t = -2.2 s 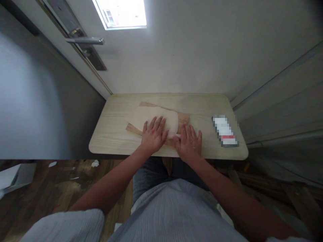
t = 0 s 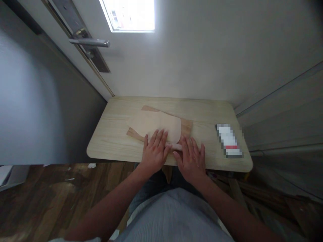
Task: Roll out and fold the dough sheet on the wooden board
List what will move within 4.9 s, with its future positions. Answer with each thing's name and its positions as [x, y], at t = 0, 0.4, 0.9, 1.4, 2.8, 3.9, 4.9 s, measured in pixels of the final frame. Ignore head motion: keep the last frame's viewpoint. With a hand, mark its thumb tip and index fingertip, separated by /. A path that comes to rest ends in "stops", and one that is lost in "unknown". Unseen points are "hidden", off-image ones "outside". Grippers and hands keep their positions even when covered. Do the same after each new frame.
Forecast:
wooden rolling pin: [173, 146] [172, 128] [173, 129] [170, 142] [169, 139] [166, 120] [162, 126]
left hand: [170, 147]/[169, 132] [173, 123]/[171, 114] [173, 112]/[171, 106] [168, 138]/[168, 127] [168, 130]/[167, 122] [152, 143]/[150, 134] [159, 113]/[159, 106]
right hand: [176, 152]/[181, 137] [177, 126]/[182, 117] [179, 117]/[184, 109] [173, 147]/[175, 134] [179, 139]/[178, 138] [175, 126]/[175, 123] [169, 116]/[172, 108]

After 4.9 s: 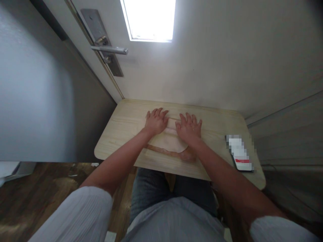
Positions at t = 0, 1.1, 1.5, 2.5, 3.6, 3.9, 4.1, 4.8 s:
wooden rolling pin: [170, 132] [166, 142] [164, 146] [188, 129] [190, 140] [190, 146] [190, 151] [177, 146]
right hand: [177, 123]/[181, 114] [167, 150]/[178, 135] [162, 164]/[175, 146] [194, 134]/[194, 130] [193, 141]/[201, 130] [188, 159]/[203, 144] [190, 166]/[203, 151] [186, 152]/[185, 147]

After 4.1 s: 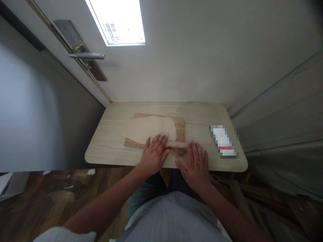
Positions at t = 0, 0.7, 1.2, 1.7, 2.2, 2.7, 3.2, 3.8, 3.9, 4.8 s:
wooden rolling pin: [177, 145] [164, 142] [150, 120] [149, 124] [147, 129] [143, 137] [143, 143] [169, 125] [170, 124] [167, 131]
left hand: [168, 151]/[169, 138] [154, 144]/[157, 138] [144, 119]/[145, 117] [147, 111]/[147, 107] [143, 121]/[145, 115] [138, 136]/[141, 127] [136, 146]/[138, 140] [163, 128]/[163, 122] [165, 125]/[165, 116] [166, 143]/[166, 130]
right hand: [178, 159]/[188, 143] [173, 146]/[173, 142] [157, 123]/[157, 120] [153, 117]/[158, 110] [148, 130]/[156, 119] [141, 154]/[150, 136] [146, 159]/[148, 145] [178, 128]/[178, 123] [178, 125]/[180, 118] [177, 143]/[181, 130]

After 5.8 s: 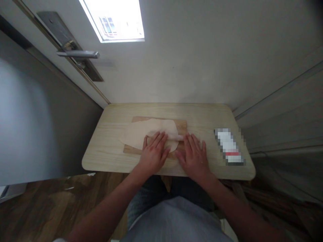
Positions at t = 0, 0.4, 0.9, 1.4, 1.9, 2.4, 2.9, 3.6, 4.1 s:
wooden rolling pin: [170, 136] [171, 146] [171, 149] [171, 141] [170, 149] [170, 153] [176, 138] [170, 135] [171, 135]
left hand: [169, 149]/[169, 137] [165, 155]/[165, 145] [162, 155]/[164, 149] [167, 144]/[166, 133] [165, 158]/[165, 143] [159, 156]/[159, 147] [137, 144]/[136, 140] [125, 133]/[117, 129] [126, 132]/[124, 131]
right hand: [178, 151]/[183, 137] [180, 154]/[184, 142] [180, 157]/[182, 143] [178, 140]/[181, 130] [178, 156]/[180, 144] [180, 156]/[178, 150] [186, 146]/[185, 141] [181, 142]/[181, 137] [181, 142]/[181, 137]

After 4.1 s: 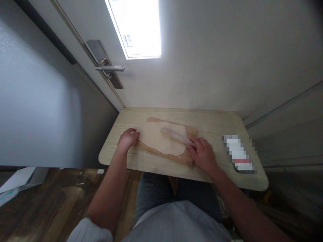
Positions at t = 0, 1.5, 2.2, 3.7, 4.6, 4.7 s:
wooden rolling pin: [179, 138] [199, 129] stops
pale dough sheet: [160, 138] [163, 138] [168, 136] [170, 133] [185, 139] [186, 139]
wooden cutting board: [167, 141] [167, 141] [164, 142] [165, 145] [172, 152] [172, 152]
left hand: [138, 133]/[136, 132] [145, 128]/[146, 124] [170, 153]/[166, 138] [155, 136]/[157, 133] [167, 145]/[168, 140] [168, 146]/[170, 141]
right hand: [189, 145]/[189, 141] [180, 135]/[180, 133] [168, 129]/[168, 132] [170, 113]/[175, 118] [188, 115]/[192, 122] [189, 116]/[194, 123]

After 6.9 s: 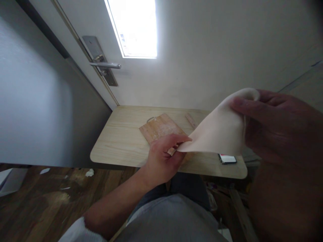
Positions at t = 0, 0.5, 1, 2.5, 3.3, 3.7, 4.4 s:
pale dough sheet: [220, 130] [227, 110] [186, 94] [174, 145] [171, 146] [157, 147] [158, 142]
wooden cutting board: [168, 139] [168, 139] [168, 139] [168, 139] [170, 138] [163, 137] [151, 135]
left hand: [186, 148]/[191, 143] [194, 142]/[193, 130] [152, 114]/[154, 112] [153, 120]/[156, 117] [161, 118]/[165, 115] [171, 119]/[178, 117] [155, 157]/[152, 144]
right hand: [226, 102]/[233, 111] [240, 71]/[244, 84] [197, 75]/[198, 81] [192, 166]/[193, 164] [180, 131]/[182, 129] [178, 127]/[180, 124] [175, 134]/[178, 134]

